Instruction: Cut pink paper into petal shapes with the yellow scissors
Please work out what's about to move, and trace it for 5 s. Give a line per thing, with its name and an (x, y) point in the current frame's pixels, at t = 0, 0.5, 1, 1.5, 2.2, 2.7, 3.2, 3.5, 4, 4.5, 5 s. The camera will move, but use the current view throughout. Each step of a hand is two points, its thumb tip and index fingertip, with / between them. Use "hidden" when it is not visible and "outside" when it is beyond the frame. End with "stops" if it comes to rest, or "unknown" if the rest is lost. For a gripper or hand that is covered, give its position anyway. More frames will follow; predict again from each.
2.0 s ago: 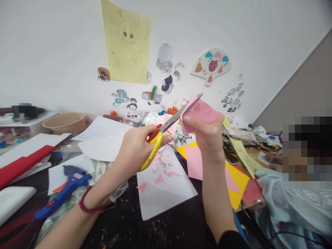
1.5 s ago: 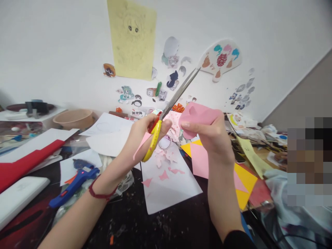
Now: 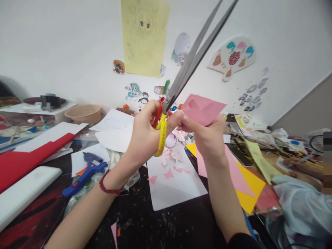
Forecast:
scissors with yellow and red handles: (166, 106) (186, 125) (187, 126) (188, 128) (189, 126) (190, 126) (192, 127) (192, 127) (193, 126) (189, 128) (188, 130)
folded pink paper: (202, 110) (243, 109) (247, 113) (247, 117) (253, 116) (266, 116) (274, 116) (278, 115) (278, 112) (269, 109) (266, 106)
left hand: (182, 114)/(166, 120) (199, 135)/(183, 126) (202, 134)/(184, 128) (200, 133)/(184, 132) (201, 133)/(180, 136) (201, 133)/(179, 136) (199, 133)/(178, 138) (197, 133)/(179, 138) (198, 134)/(177, 139) (200, 135)/(175, 141) (202, 137)/(176, 144)
right hand: (181, 117)/(183, 117) (210, 107)/(212, 107) (211, 110)/(214, 109) (212, 112)/(219, 109) (216, 111)/(222, 106) (222, 109)/(229, 104) (226, 110)/(236, 105) (228, 110)/(234, 110) (232, 112)/(238, 114) (227, 111)/(233, 116) (225, 111)/(232, 112)

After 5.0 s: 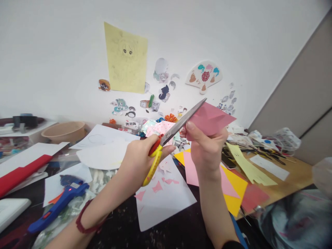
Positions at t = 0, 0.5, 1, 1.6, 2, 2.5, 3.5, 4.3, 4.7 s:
scissors with yellow and red handles: (164, 140) (150, 129) (133, 126) (133, 125) (144, 124) (162, 134) (165, 137) (163, 135) (162, 135)
folded pink paper: (210, 119) (196, 119) (166, 134) (163, 135) (177, 125) (207, 122) (210, 125) (205, 119) (205, 120)
left hand: (175, 146)/(154, 155) (161, 130)/(150, 148) (162, 139)/(138, 141) (160, 136)/(138, 140) (163, 135)/(146, 137) (168, 142)/(157, 138) (171, 145)/(154, 146) (165, 144)/(152, 146) (165, 143)/(151, 145)
right hand: (186, 124)/(191, 124) (177, 125)/(181, 130) (153, 147)/(158, 149) (150, 147)/(153, 146) (158, 133)/(164, 138) (179, 122)/(185, 123) (180, 124)/(187, 121) (181, 125)/(187, 125) (182, 124)/(188, 126)

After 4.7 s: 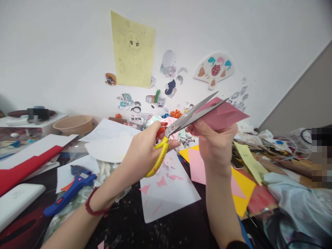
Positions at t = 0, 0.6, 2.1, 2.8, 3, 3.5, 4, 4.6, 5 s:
scissors with yellow and red handles: (170, 130) (169, 131) (164, 132) (149, 113) (150, 110) (161, 121) (162, 121) (164, 122) (164, 123)
folded pink paper: (220, 115) (223, 115) (224, 115) (198, 113) (192, 109) (192, 109) (191, 112) (198, 114) (201, 115)
left hand: (173, 139)/(158, 140) (174, 141)/(155, 141) (158, 144)/(152, 137) (156, 113)/(153, 126) (159, 112)/(151, 119) (163, 127)/(156, 127) (168, 128)/(158, 128) (170, 130)/(161, 126) (174, 131)/(161, 126)
right hand: (193, 120)/(200, 121) (194, 121)/(203, 126) (198, 125)/(205, 132) (181, 120)/(188, 127) (178, 114)/(181, 116) (177, 113)/(180, 113) (174, 116)/(180, 112) (176, 119)/(183, 111) (177, 119)/(185, 112)

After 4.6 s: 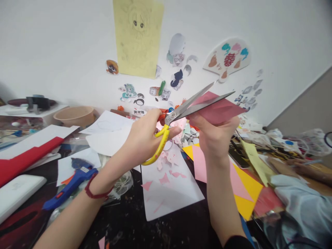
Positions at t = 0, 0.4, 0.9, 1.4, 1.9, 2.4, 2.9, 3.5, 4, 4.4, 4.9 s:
scissors with yellow and red handles: (171, 118) (171, 119) (172, 119) (172, 123) (174, 126) stops
folded pink paper: (217, 109) (220, 111) (224, 111) (230, 113) (233, 114) (235, 114) stops
left hand: (178, 127)/(167, 121) (183, 129)/(168, 122) (179, 131)/(165, 126) (179, 132)/(163, 128) (181, 135)/(161, 132) (180, 135)/(160, 133) (180, 136)/(163, 133) (178, 137)/(162, 133) (177, 138)/(158, 135) (176, 138)/(160, 135) (175, 140)/(163, 131)
right hand: (187, 114)/(197, 104) (188, 115)/(199, 106) (192, 116)/(202, 107) (197, 118)/(209, 109) (200, 123)/(213, 115) (202, 124)/(216, 120) (201, 125)/(212, 117) (204, 128)/(212, 126) (205, 129)/(212, 128) stops

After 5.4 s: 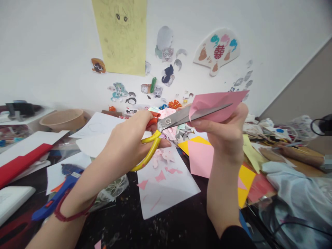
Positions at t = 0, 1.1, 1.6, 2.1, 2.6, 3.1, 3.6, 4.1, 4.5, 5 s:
scissors with yellow and red handles: (163, 124) (163, 125) (152, 119) (140, 112) (140, 112) (138, 115) (144, 110) (136, 105) (123, 102) (135, 103)
folded pink paper: (215, 107) (216, 108) (216, 107) (197, 112) (176, 124) (179, 122) (177, 120) (170, 115) (169, 114) (204, 102)
right hand: (189, 124)/(198, 125) (192, 124)/(199, 122) (192, 123)/(198, 119) (180, 126)/(192, 131) (161, 144)/(171, 143) (163, 138)/(172, 141) (158, 137)/(160, 126) (154, 123)/(158, 127) (157, 125)/(164, 138) (181, 105)/(184, 117)

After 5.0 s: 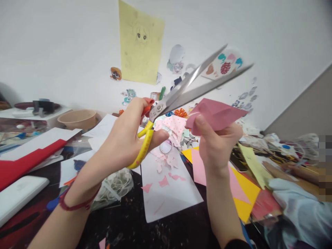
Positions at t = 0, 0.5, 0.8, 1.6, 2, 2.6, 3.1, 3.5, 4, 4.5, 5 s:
scissors with yellow and red handles: (157, 111) (171, 129) (171, 129) (171, 128) (171, 130) (172, 129) (173, 130) (173, 131) (172, 131) (172, 130) (150, 109)
folded pink paper: (215, 115) (231, 117) (229, 117) (224, 124) (224, 125) (224, 124) (226, 124) (226, 124) (225, 124) (225, 123) (209, 122)
left hand: (167, 130)/(152, 120) (172, 144)/(164, 132) (173, 144)/(162, 132) (171, 143)/(160, 131) (174, 142)/(158, 134) (176, 143)/(160, 134) (177, 144)/(157, 136) (177, 142)/(158, 136) (175, 143)/(157, 136) (175, 146)/(161, 133) (167, 122)/(156, 127)
right hand: (196, 116)/(197, 126) (208, 119)/(213, 118) (207, 121)/(212, 120) (194, 127)/(203, 122) (199, 126)/(205, 123) (199, 127)/(205, 126) (200, 126)/(204, 127) (199, 126)/(204, 126) (200, 128)/(207, 127) (198, 128)/(205, 130) (193, 129)/(207, 145)

